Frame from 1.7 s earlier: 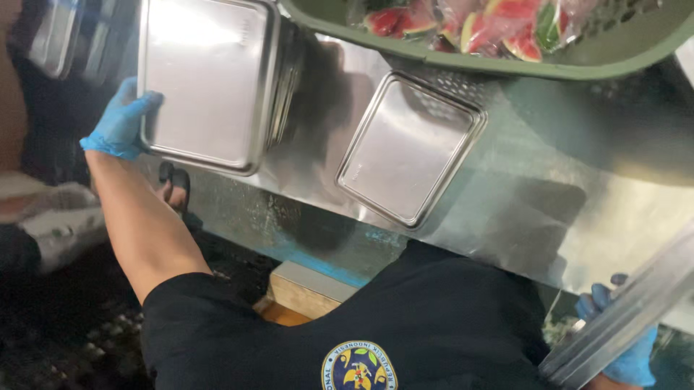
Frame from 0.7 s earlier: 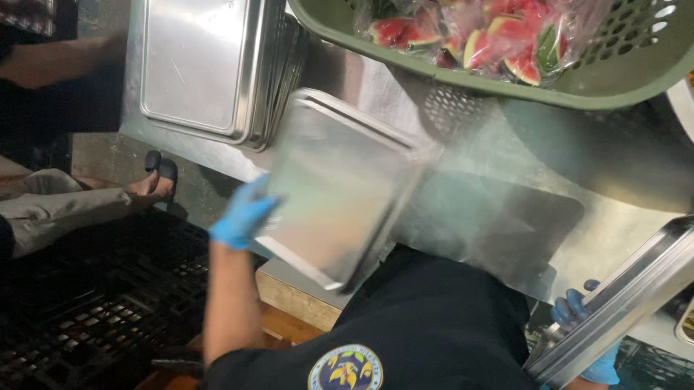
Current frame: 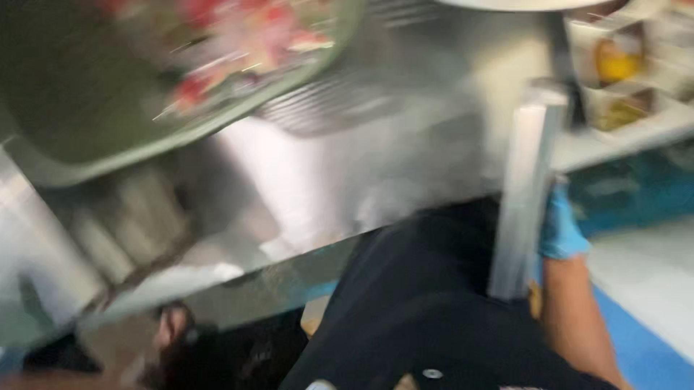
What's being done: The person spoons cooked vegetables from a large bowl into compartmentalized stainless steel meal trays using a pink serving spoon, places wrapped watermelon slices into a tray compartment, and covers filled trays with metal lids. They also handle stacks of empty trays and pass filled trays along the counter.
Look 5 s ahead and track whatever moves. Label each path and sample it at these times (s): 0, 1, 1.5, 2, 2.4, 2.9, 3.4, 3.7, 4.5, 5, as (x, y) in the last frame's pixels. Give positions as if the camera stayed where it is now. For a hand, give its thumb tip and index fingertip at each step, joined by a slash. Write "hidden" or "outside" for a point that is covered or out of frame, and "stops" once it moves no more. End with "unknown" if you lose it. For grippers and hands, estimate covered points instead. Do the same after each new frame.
bunch of steel lids: (529, 193) (481, 115) (435, 102) (408, 124) (682, 155) outside (539, 92) (519, 89) (516, 96) (482, 99)
steel meal tray: (634, 65) hidden hidden hidden (340, 146) (337, 139) stops
steel meal tray: hidden outside outside outside outside outside hidden hidden hidden (455, 120)
left hand: (4, 277)/outside (451, 155)/(423, 139) (412, 132)/(403, 125) (347, 155)/(352, 147) (309, 144)/(284, 146) outside (494, 110)/(454, 98) (491, 112)/(439, 94) (474, 76)/(451, 75) (391, 99)/(374, 89)
right hand: (566, 178)/(525, 176) (543, 103)/(555, 84) (489, 84)/(507, 77) (468, 106)/(483, 99) outside outside (596, 66)/(603, 62) (578, 56)/(584, 59) (580, 51)/(595, 48) (541, 80)/(545, 81)

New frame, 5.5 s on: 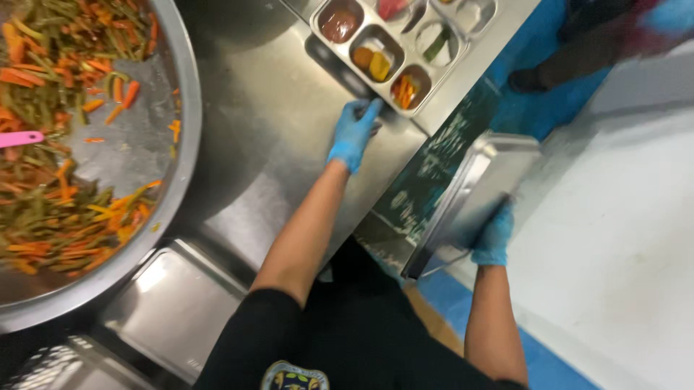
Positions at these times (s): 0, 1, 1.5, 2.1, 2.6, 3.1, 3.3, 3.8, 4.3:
bunch of steel lids: (475, 206) (277, 216) (187, 302) outside outside outside outside outside hidden
steel meal tray: (65, 368) (65, 368) (65, 368) (125, 385) outside outside outside hidden hidden
steel meal tray: (179, 312) (179, 312) (202, 306) hidden hidden hidden hidden hidden hidden
steel meal tray: (390, 46) (276, 231) hidden hidden hidden hidden hidden hidden hidden
wrapped watermelon slice: hidden hidden hidden hidden hidden hidden hidden outside (163, 343)
wrapped watermelon slice: hidden hidden hidden hidden hidden hidden hidden outside (198, 344)
left hand: (380, 98)/(371, 99) (269, 251)/(250, 254) (183, 327)/(160, 332) outside outside outside outside outside (198, 351)/(166, 316)
right hand: (513, 193)/(495, 182) (309, 172)/(317, 170) (216, 266)/(214, 236) (151, 325)/(150, 305) outside unknown

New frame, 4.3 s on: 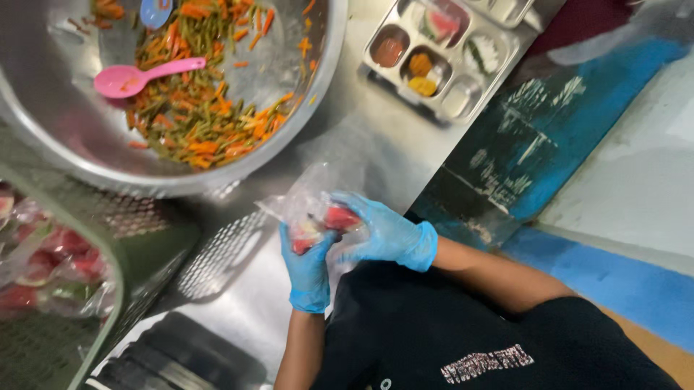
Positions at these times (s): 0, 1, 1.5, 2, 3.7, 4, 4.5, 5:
steel meal tray: (436, 56) (436, 56) (436, 56) (436, 56) (438, 55) (406, 111) (332, 187) (322, 174)
pink serving spoon: (139, 78) (139, 78) (139, 78) (139, 78) (215, 32) (239, 112) (246, 55) (327, 187)
wrapped watermelon slice: (304, 231) (372, 163) (402, 188) (424, 63) hidden hidden (383, 268) (392, 239)
wrapped watermelon slice: (342, 217) hidden hidden outside hidden hidden hidden hidden
left hand: (333, 237)/(302, 211) (389, 170)/(371, 154) (413, 187)/(392, 171) (446, 62)/(416, 60) (430, 99)/(433, 109) (401, 157)/(403, 166) (367, 245)/(365, 252) (368, 230)/(380, 233)
right hand: (339, 255)/(326, 199) outside unknown

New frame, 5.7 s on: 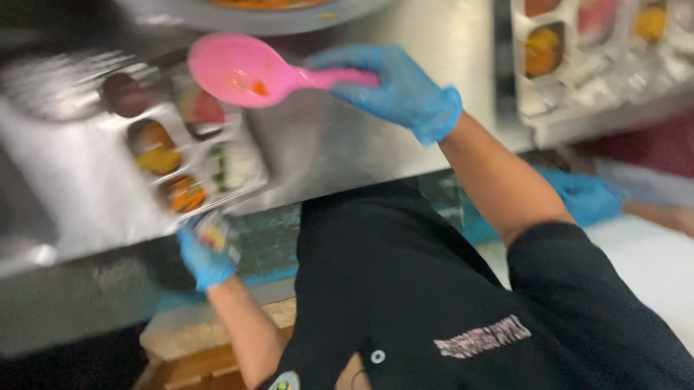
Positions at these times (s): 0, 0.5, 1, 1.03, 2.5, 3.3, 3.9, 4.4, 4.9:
steel meal tray: (186, 135) (98, 146) stops
steel meal tray: (564, 54) (564, 54) (465, 80) (447, 87) (229, 137) (217, 119) (192, 130) stops
steel meal tray: (661, 38) (661, 38) (661, 38) (661, 38) (661, 38) (661, 38) (661, 38) (492, 98) (444, 103)
pink serving spoon: (271, 74) outside outside outside outside (214, 168) (292, 27) outside outside
wrapped watermelon slice: (217, 235) (472, 165) (419, 179) (408, 183) (289, 209) (283, 198) (308, 237) (447, 200) (394, 190)
left hand: (189, 219)/(208, 213) (498, 146)/(486, 143) (417, 149)/(412, 155) (404, 156)/(399, 161) (260, 189)/(277, 199) (252, 181)/(270, 188) (298, 210)/(305, 210) (462, 174)/(451, 176) (391, 166)/(389, 167)

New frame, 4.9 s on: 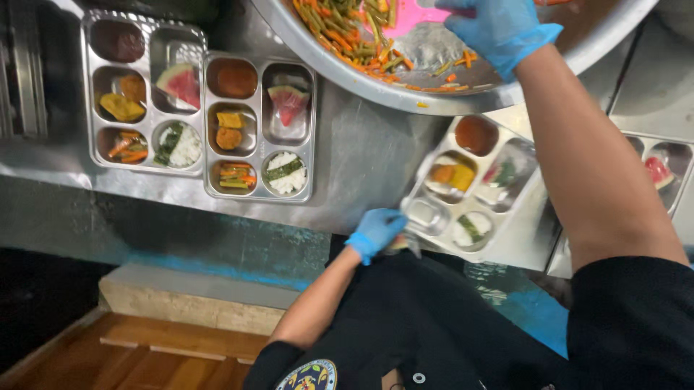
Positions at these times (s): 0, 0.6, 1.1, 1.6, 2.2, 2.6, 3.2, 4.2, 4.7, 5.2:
steel meal tray: (474, 186) (384, 148) (372, 154) (366, 153) stops
steel meal tray: (651, 179) (651, 179) (651, 179) (651, 179) (572, 192) (466, 178) (471, 163) (460, 173) stops
pink serving spoon: (412, 15) (386, 170) (349, 192) (390, 190) (416, 156) (437, 127) (487, 59) (522, 120) outside outside
wrapped watermelon slice: (401, 243) (334, 229) (320, 235) (429, 269) (487, 255) (419, 260) (415, 244) (327, 252) hidden hidden
left hand: (407, 221)/(404, 221) (334, 205)/(336, 211) (316, 210)/(318, 222) (453, 250)/(455, 255) (499, 230)/(489, 238) (418, 234)/(418, 246) (416, 218)/(414, 236) (310, 224)/(325, 228) outside outside
right hand: (452, 24)/(447, 6) (446, 168)/(433, 147) (406, 211)/(382, 197) (431, 214)/(426, 193) unknown

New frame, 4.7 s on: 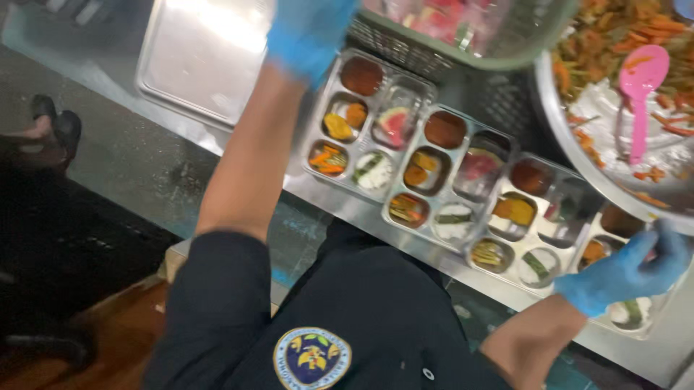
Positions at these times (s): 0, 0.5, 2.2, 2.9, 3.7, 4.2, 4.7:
steel meal tray: (369, 125) (369, 125) (369, 125) (367, 135) (309, 121) (293, 95) (293, 95)
steel meal tray: (450, 179) (450, 179) (450, 179) (450, 179) (450, 179) (450, 179) (406, 178)
bunch of steel lids: hidden hidden (369, 282) (388, 183) (329, 126) (352, 143) (407, 188)
left hand: (329, 4)/outside (249, 20)/outside (249, 234)/(270, 191) (316, 155)/(317, 149) (290, 115)/(282, 99) (289, 129)/(307, 128) (364, 190)/(351, 178)
right hand: (645, 230)/(662, 219) (517, 189)/(516, 177) (538, 311)/(567, 272) (419, 203)/(423, 203) (371, 141)/(384, 136) (401, 181)/(418, 176) (447, 203)/(466, 200)

